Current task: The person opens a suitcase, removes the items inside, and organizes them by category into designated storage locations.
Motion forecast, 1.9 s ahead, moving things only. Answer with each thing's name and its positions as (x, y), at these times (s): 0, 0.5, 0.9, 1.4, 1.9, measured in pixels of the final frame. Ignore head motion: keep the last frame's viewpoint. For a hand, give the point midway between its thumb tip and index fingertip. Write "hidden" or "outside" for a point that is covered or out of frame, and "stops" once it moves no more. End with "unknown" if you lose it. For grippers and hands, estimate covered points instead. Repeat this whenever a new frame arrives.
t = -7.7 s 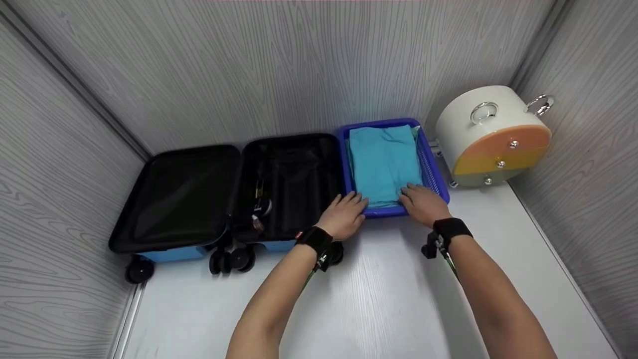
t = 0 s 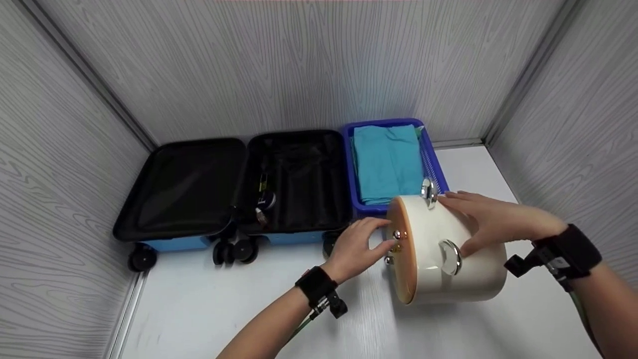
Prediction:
orange drawer: (403, 246) (402, 247) (395, 243) (382, 244) (382, 244)

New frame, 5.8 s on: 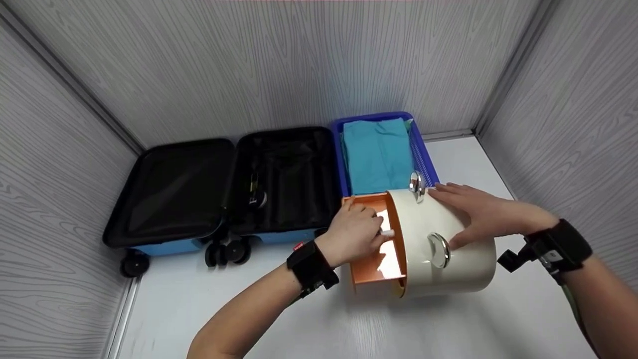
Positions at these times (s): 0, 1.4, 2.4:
orange drawer: (377, 244) (383, 238) (394, 240)

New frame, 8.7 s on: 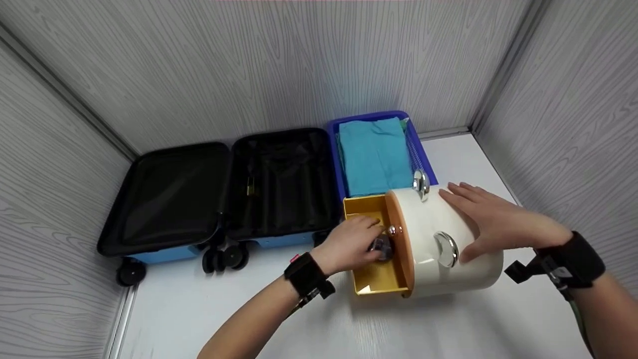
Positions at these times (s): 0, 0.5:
left hand: (378, 236) (338, 240)

